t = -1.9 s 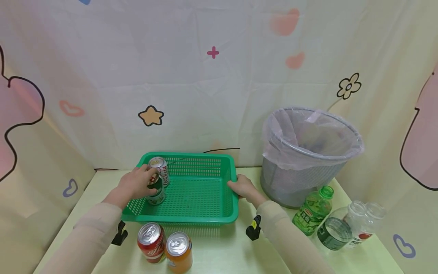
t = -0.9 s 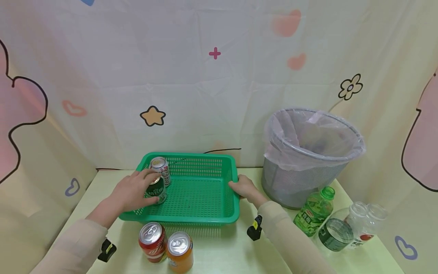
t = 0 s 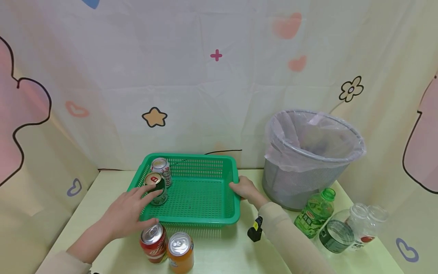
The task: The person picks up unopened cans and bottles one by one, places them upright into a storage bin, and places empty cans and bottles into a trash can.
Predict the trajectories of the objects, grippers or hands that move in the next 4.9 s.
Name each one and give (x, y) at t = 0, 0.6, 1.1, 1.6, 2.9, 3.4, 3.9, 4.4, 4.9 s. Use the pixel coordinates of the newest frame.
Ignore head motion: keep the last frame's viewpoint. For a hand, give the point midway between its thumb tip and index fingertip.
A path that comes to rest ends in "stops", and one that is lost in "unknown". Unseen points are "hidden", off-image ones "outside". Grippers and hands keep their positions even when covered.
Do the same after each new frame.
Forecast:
left hand: (166, 201) (165, 219) (169, 229) (170, 235) (169, 238) stops

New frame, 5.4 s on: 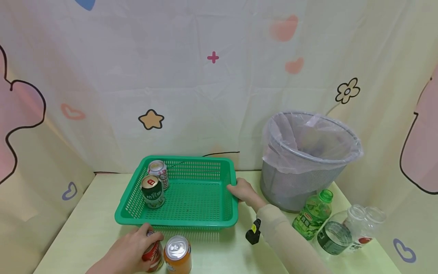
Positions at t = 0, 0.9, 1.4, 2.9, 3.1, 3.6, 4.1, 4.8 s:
red cola can: (152, 252) (146, 251) (141, 248) (130, 226) (128, 218) (132, 207) (137, 201) (143, 199)
left hand: (165, 245) (161, 246) (156, 243) (143, 221) (141, 214) (143, 202) (149, 194) (154, 191)

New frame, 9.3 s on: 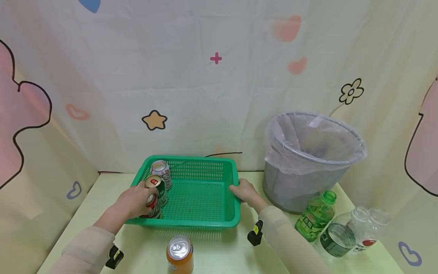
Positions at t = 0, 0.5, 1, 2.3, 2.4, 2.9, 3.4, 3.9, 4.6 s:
left hand: (159, 199) (160, 195) (164, 196) (188, 221) (190, 225) (195, 238) (196, 246) (195, 249) (196, 251)

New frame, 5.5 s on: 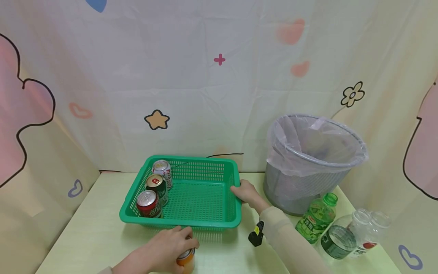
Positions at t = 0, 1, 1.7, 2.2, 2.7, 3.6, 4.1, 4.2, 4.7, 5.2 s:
orange soda can: (184, 258) (182, 255) (180, 244) (178, 228) (177, 212) (178, 187) stops
left hand: (197, 250) (194, 247) (189, 235) (186, 220) (185, 204) (186, 180) (187, 178) stops

